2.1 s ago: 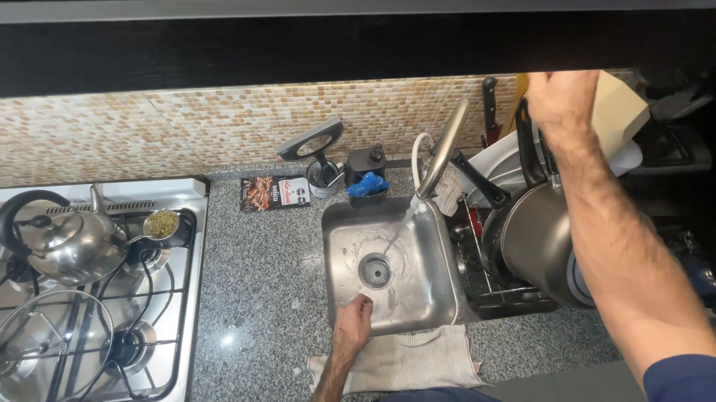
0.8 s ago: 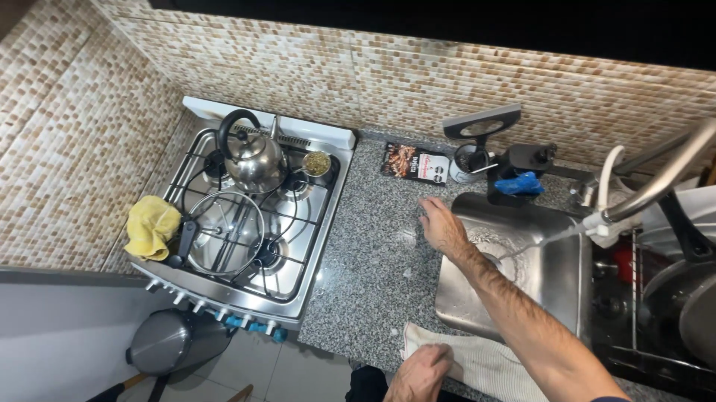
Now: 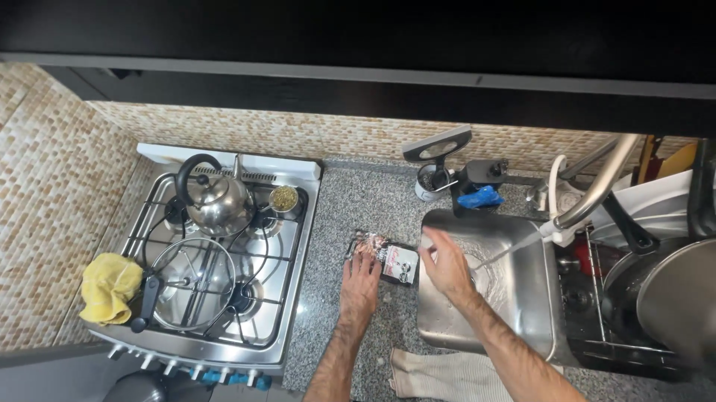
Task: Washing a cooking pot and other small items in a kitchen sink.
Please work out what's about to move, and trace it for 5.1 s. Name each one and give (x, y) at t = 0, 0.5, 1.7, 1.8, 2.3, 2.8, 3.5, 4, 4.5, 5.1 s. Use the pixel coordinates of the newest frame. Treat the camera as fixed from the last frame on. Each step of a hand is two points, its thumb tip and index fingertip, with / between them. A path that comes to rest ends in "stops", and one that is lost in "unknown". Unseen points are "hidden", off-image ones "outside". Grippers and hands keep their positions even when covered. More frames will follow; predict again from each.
black printed food packet: (384, 258) (355, 252) (286, 242) (290, 246) (297, 246) (286, 228) (321, 229) (328, 215) (333, 218) (338, 222)
grey squeegee with black handle: (437, 148) (428, 152) (359, 204) (372, 231) (462, 274) (305, 326) (430, 288) (327, 311) (381, 312) (422, 184)
left hand: (370, 283)/(375, 261) (354, 281)/(353, 271) (265, 262)/(267, 259) (267, 264)/(269, 260) (273, 262)/(276, 260) (263, 244)/(268, 245) (295, 243)/(302, 243) (300, 229)/(307, 230) (304, 232)/(311, 233) (310, 236)/(315, 237)
right hand: (422, 248)/(425, 229) (430, 165)/(441, 161) (365, 205)/(368, 216) (383, 233)/(388, 246) (476, 296)/(475, 275) (340, 319)/(326, 307) (454, 287)/(438, 284) (359, 316)/(343, 303) (409, 309)/(399, 302) (433, 216)/(440, 201)

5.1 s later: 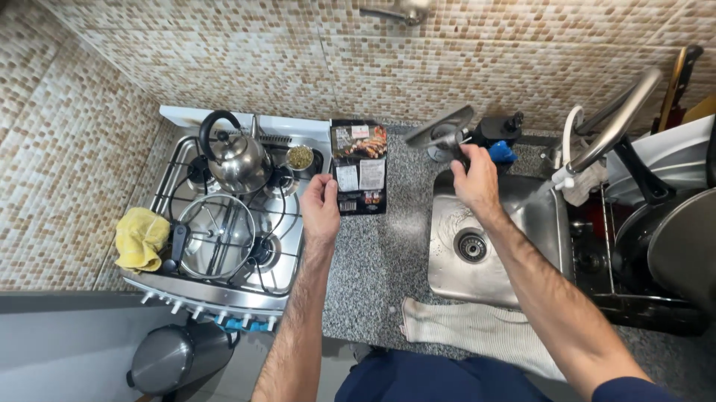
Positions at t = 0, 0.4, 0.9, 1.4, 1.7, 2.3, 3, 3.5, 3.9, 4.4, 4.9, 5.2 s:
black printed food packet: (359, 168) (369, 192) (428, 225) (403, 250) (406, 256) (390, 218) stops
grey squeegee with black handle: (442, 131) (452, 72) (469, 89) stops
left hand: (333, 181)/(338, 183) (346, 203)/(350, 205) (404, 229)/(408, 229) (383, 249)/(383, 246) (385, 255)/(383, 252) (473, 326)/(471, 322) (498, 323)/(497, 302) (508, 331)/(523, 305) (494, 333)/(514, 299) (505, 338)/(514, 311) (484, 336)/(484, 332) (485, 346)/(502, 308)
right hand: (452, 164)/(459, 149) (444, 95)/(453, 90) (490, 225)/(480, 222) (555, 178)/(556, 175) (536, 195)/(543, 190) (524, 317)/(528, 314) outside outside outside outside outside outside

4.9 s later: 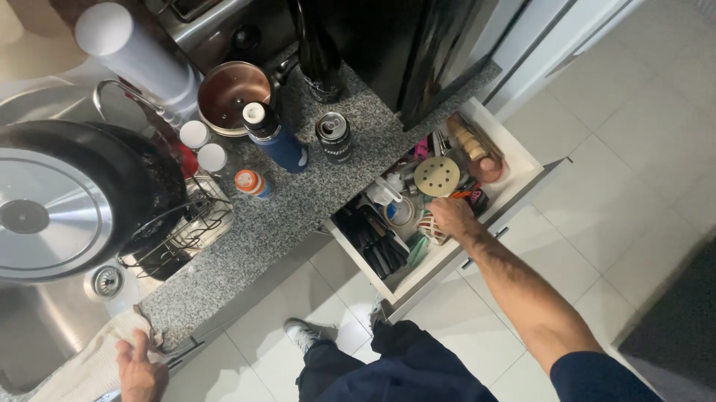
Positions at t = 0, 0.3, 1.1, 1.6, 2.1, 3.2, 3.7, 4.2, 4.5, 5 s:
black printed food packet: outside outside outside outside outside outside outside (48, 394) outside (24, 366)
green-handled scissors: hidden hidden hidden (428, 198) (314, 263) (66, 352) (76, 348) (88, 342) (74, 343) (61, 346)
white kitchen drawer with bar handle: (439, 210) (439, 210) (439, 210) (439, 210) (453, 214) hidden hidden hidden hidden hidden
cream perforated disc: (436, 175) (436, 175) (459, 185) (475, 191) hidden hidden hidden hidden hidden hidden
left hand: (155, 370)/(158, 364) (156, 379)/(137, 343) (163, 382)/(135, 347) (328, 291)/(314, 255) (299, 300)/(301, 292) (40, 401)/(39, 394) outside outside outside outside/(1, 388)
right hand: (432, 214)/(430, 210) (427, 224)/(431, 222) (439, 205)/(442, 195) (442, 202)/(440, 206) (487, 249)/(470, 245) outside (20, 397)/(37, 381) (42, 382)/(62, 365) (37, 374)/(52, 358) (25, 387)/(30, 391)

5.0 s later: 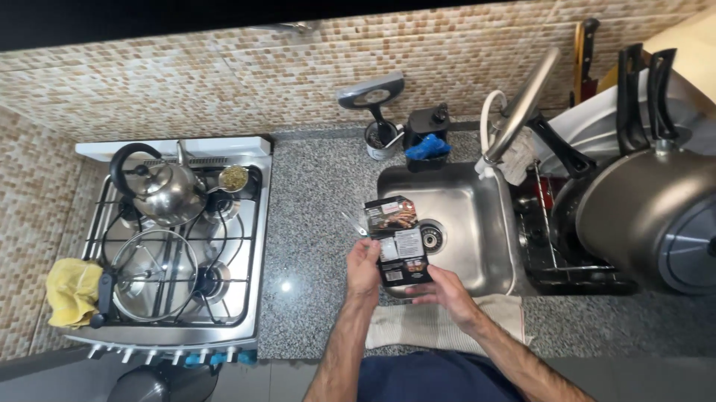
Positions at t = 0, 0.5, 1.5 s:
black printed food packet: (397, 241) (452, 279) (435, 282)
left hand: (375, 243)/(376, 245) (443, 289)/(426, 273) (488, 293)/(488, 282)
right hand: (428, 269)/(411, 269) (477, 298)/(472, 311) (466, 303)/(456, 312)

